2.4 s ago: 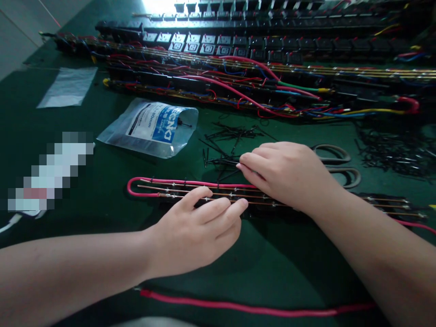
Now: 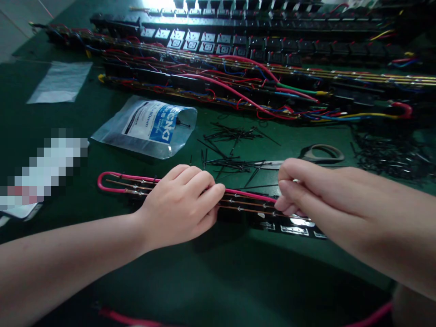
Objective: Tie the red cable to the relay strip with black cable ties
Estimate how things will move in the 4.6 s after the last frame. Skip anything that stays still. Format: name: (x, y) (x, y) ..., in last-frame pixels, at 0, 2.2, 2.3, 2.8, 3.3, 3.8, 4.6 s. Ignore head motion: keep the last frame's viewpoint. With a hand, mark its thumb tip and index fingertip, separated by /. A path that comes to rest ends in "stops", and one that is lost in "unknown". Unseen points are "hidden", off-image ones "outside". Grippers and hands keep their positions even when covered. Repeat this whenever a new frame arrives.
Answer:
black relay strip with red cable: (251, 208) (246, 207) (246, 207) (242, 205) (246, 205) (244, 205) (243, 201)
black cable tie: (266, 186) hidden (259, 191) (235, 181) (221, 183) (223, 180) (224, 177)
left hand: (215, 199)/(219, 191) (214, 200)/(223, 188) (213, 200)/(222, 188) (215, 201)/(224, 179) (214, 193)/(220, 188) (214, 194)/(220, 188) (218, 199)/(213, 194)

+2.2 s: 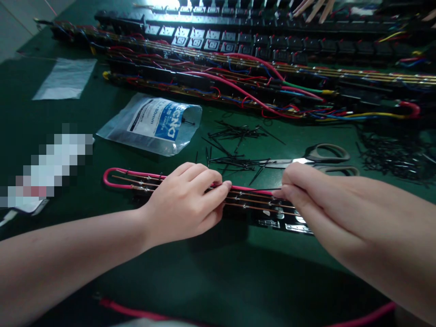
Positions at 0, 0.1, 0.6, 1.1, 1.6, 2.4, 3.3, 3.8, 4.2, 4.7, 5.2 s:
black cable tie: hidden (266, 189) (242, 179) (227, 180) (229, 177) (230, 175) (233, 177) (235, 175) stops
left hand: (219, 198)/(228, 185) (219, 198)/(228, 185) (220, 198)/(230, 177) (220, 191)/(226, 185) (219, 192)/(226, 186) (223, 196)/(218, 191) (225, 209)/(217, 193) (224, 202)/(219, 188) (223, 258)/(224, 254) (221, 243)/(222, 237) (228, 204)/(226, 188)

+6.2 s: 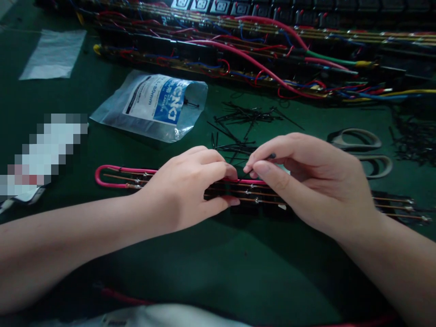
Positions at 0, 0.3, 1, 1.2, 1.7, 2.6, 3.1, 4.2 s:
black relay strip with red cable: (255, 193) (255, 194) (260, 192) (262, 195) (265, 196) (265, 195) (264, 193) (262, 197)
black cable tie: (253, 167) (252, 169) (242, 191) (239, 193) (239, 195) (240, 190) (238, 184) (237, 174)
left hand: (231, 193)/(233, 180) (231, 193)/(233, 179) (229, 193)/(229, 181) (230, 192)/(228, 183) (229, 193)/(229, 182) (228, 191)/(233, 179) (229, 193)/(237, 167) (231, 190)/(239, 171)
right hand: (255, 163)/(248, 170) (255, 160)/(252, 165) (246, 191)/(247, 203) (246, 194)/(242, 203) (246, 194)/(251, 207) (245, 190)/(245, 204) (244, 187)/(244, 192) (243, 175)/(241, 181)

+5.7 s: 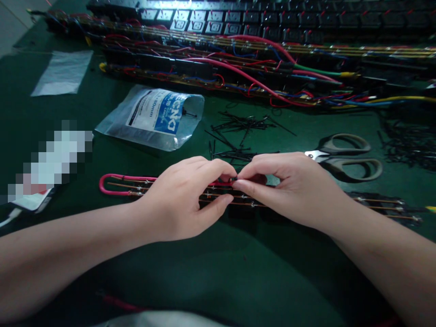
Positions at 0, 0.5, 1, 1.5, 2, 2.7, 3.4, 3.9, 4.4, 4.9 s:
black cable tie: (233, 180) (234, 179) (235, 180) (236, 181) (233, 177) (236, 177) (242, 175) (240, 175) (234, 180) (238, 176)
left hand: (226, 193)/(232, 180) (225, 195)/(235, 178) (225, 196)/(236, 180) (226, 195)/(234, 180) (221, 188)/(232, 176) (228, 198)/(230, 182) (230, 198)/(238, 181) (230, 200)/(236, 183) (232, 198)/(226, 196) (229, 199)/(234, 183)
right hand: (235, 181)/(238, 189) (240, 180)/(236, 187) (240, 183)/(236, 183) (245, 182)/(237, 183) (242, 181)/(235, 182) (241, 180)/(241, 186) (246, 173)/(245, 180) (246, 173)/(245, 180) (242, 172)/(241, 176) (242, 173)/(244, 177)

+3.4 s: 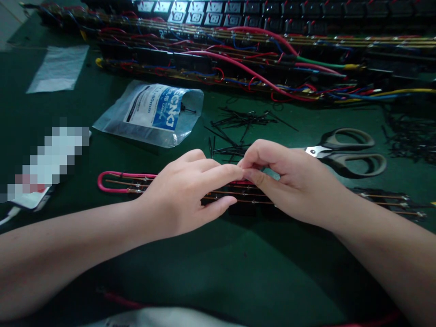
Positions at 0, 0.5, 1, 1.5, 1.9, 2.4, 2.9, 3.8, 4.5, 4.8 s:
black cable tie: (243, 172) (240, 171) (235, 176) (238, 172) (238, 172) (238, 171) (236, 171) (235, 171) (230, 172) (230, 173)
left hand: (230, 195)/(238, 177) (230, 196)/(237, 180) (232, 195)/(226, 193) (229, 196)/(234, 179) (230, 195)/(233, 181) (229, 193)/(232, 181) (236, 177)/(234, 177) (234, 169)/(234, 172) (234, 164)/(233, 167) (234, 165)/(233, 167)
right hand: (247, 169)/(245, 176) (247, 169)/(246, 176) (243, 168)/(241, 172) (242, 169)/(245, 173) (242, 170)/(243, 173) (242, 167)/(241, 172) (239, 169)/(239, 172) (244, 170)/(238, 173) (243, 175)/(235, 179) (244, 174)/(236, 180)

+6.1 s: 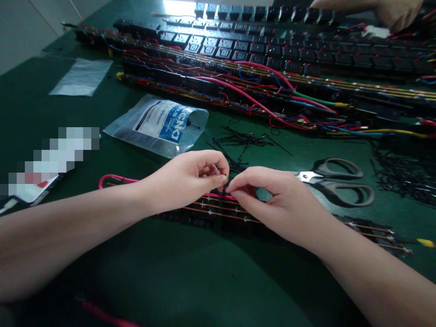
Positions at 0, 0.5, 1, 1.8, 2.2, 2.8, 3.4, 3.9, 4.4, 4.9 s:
left hand: (229, 179)/(226, 181) (228, 180)/(226, 181) (230, 177)/(227, 180) (222, 185)/(226, 186) (219, 182)/(225, 182) (220, 187)/(227, 188) (221, 187)/(228, 188) (222, 184)/(226, 185) (219, 182)/(226, 183) (221, 177)/(224, 178)
right hand: (238, 191)/(230, 196) (239, 192)/(231, 197) (237, 192)/(230, 197) (235, 193)/(229, 197) (235, 193)/(229, 198) (236, 193)/(230, 200) (236, 193)/(230, 200) (238, 194)/(229, 199) (236, 192)/(227, 197) (222, 223)/(226, 201)

